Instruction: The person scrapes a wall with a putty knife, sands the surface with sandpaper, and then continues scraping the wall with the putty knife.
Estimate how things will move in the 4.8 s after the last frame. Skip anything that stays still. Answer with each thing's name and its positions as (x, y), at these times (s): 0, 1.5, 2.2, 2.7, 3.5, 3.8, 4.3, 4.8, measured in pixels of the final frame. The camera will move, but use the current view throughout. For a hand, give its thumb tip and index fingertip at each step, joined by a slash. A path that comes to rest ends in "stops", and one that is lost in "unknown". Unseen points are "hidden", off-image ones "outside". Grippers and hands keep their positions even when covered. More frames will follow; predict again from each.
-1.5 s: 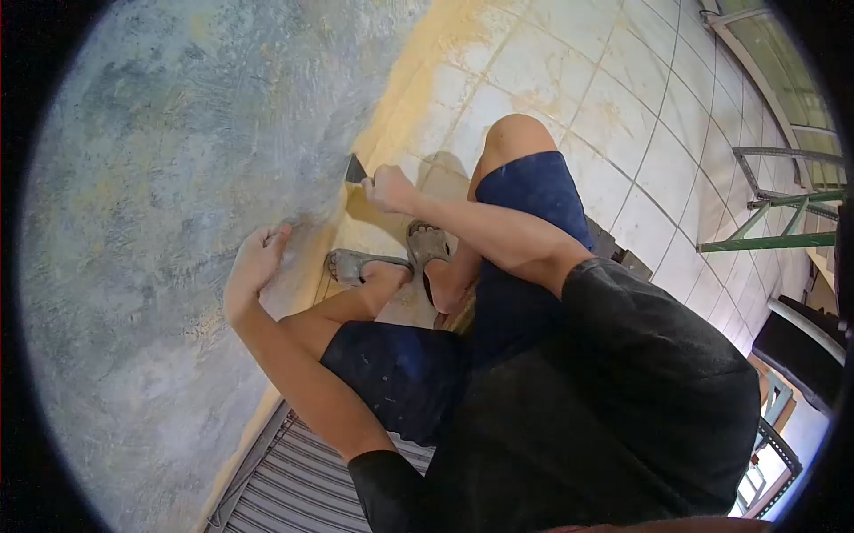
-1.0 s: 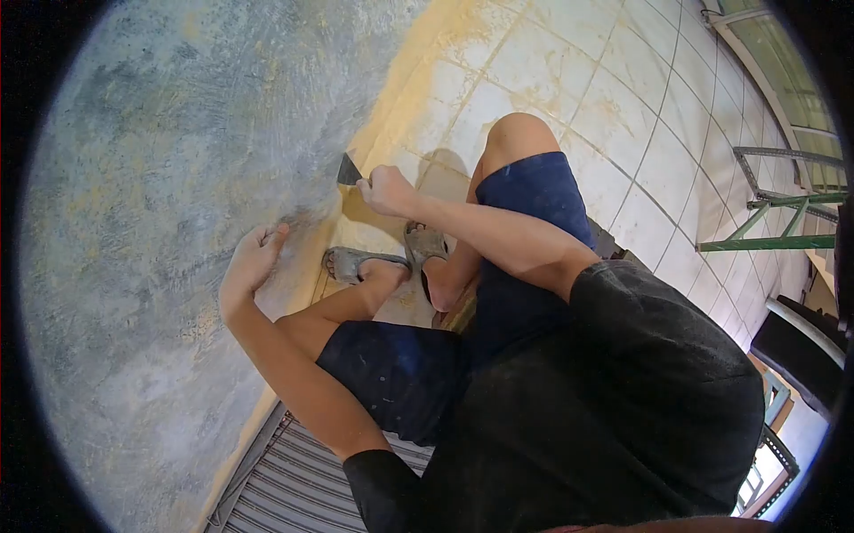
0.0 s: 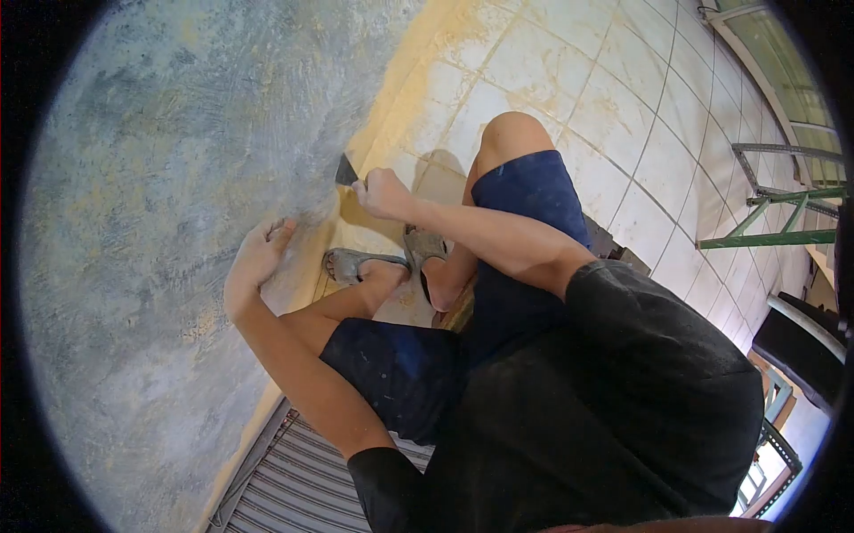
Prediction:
metal putty knife: (350, 175) (354, 163) (361, 161) (358, 162) (354, 163) (354, 162) (358, 157) (350, 164)
right hand: (355, 185)/(372, 192) (360, 172)/(378, 177) (366, 168)/(383, 174) (364, 168)/(380, 174) (361, 172)/(378, 175) (360, 172)/(377, 174) (362, 164)/(381, 170) (358, 173)/(375, 179)

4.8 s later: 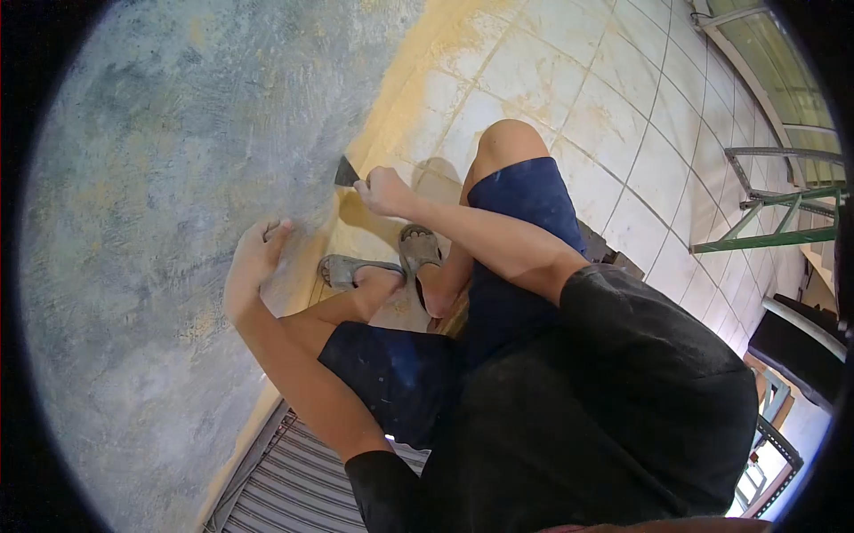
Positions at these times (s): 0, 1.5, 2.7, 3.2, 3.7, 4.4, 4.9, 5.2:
metal putty knife: (350, 176) (355, 171) (360, 164) (351, 169) (356, 165) (353, 167) (361, 160) (365, 159)
right hand: (357, 184)/(374, 191) (358, 180)/(376, 184) (364, 172)/(380, 181) (360, 178)/(376, 184) (362, 174)/(379, 182) (362, 177)/(378, 184) (367, 170)/(383, 177) (371, 166)/(386, 173)

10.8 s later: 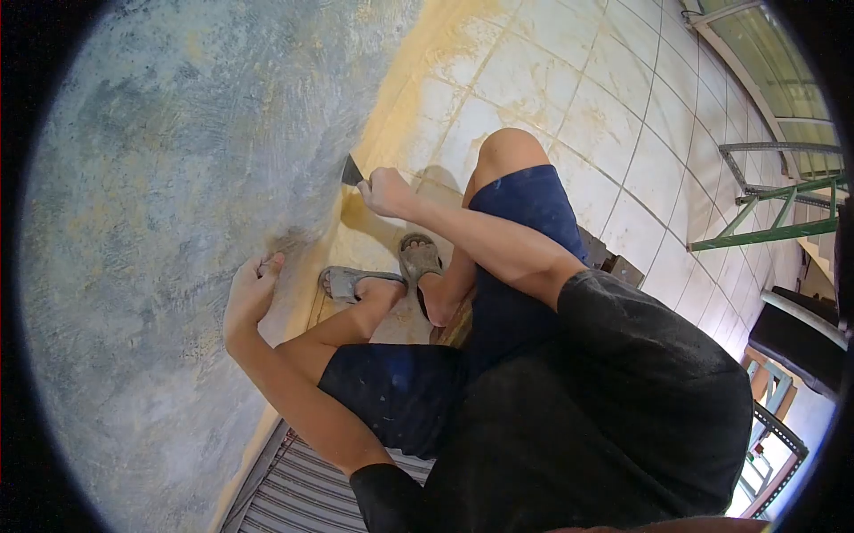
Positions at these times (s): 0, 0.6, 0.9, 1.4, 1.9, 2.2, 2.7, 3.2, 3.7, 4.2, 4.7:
metal putty knife: (355, 175) (359, 176) (360, 175) (358, 174) (359, 171) (358, 172) (370, 155) (371, 141) (373, 149) (369, 150) (366, 153)
right hand: (361, 185)/(377, 191) (365, 184)/(380, 190) (365, 182)/(381, 188) (365, 184)/(380, 188) (365, 180)/(380, 184) (365, 180)/(381, 185) (379, 163)/(391, 170) (388, 145)/(394, 161) (383, 155)/(384, 161) (378, 156)/(381, 164) (373, 159)/(377, 164)

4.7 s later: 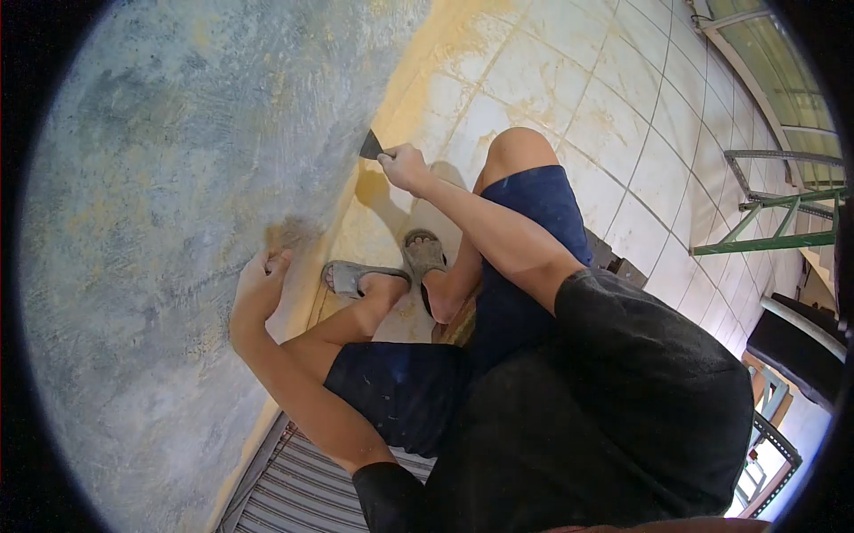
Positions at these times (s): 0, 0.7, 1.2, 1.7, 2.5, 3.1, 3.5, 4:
metal putty knife: (374, 148) (377, 165) (377, 148) (379, 146) (374, 149) (375, 149) (374, 151) (385, 164)
right hand: (381, 154)/(385, 159) (388, 179)/(384, 175) (392, 164)/(388, 151) (391, 158)/(387, 160) (390, 159)/(385, 168) (389, 159)/(386, 167) (388, 160)/(385, 169) (397, 173)/(394, 178)

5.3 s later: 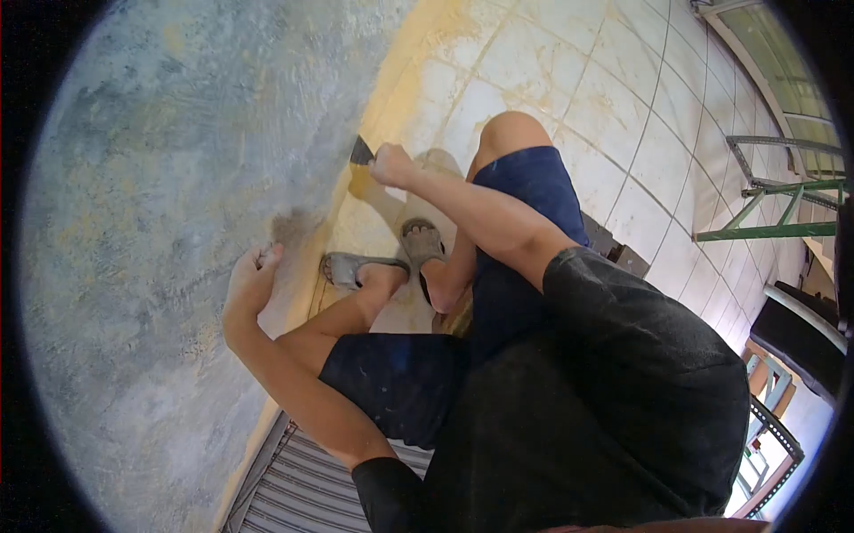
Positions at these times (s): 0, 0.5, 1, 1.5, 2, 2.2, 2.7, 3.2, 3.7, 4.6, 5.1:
metal putty knife: (364, 155) (358, 164) (358, 170) (357, 177) (350, 179) (357, 173) (357, 173) (352, 176) (355, 170) (372, 146) (357, 216)
right hand: (373, 161)/(384, 165) (365, 171)/(379, 173) (367, 178)/(378, 182) (364, 183)/(375, 185) (360, 189)/(371, 192) (365, 186)/(377, 189) (364, 185)/(377, 187) (360, 186)/(372, 187) (362, 177)/(374, 179) (379, 158)/(387, 163) (368, 223)/(380, 217)

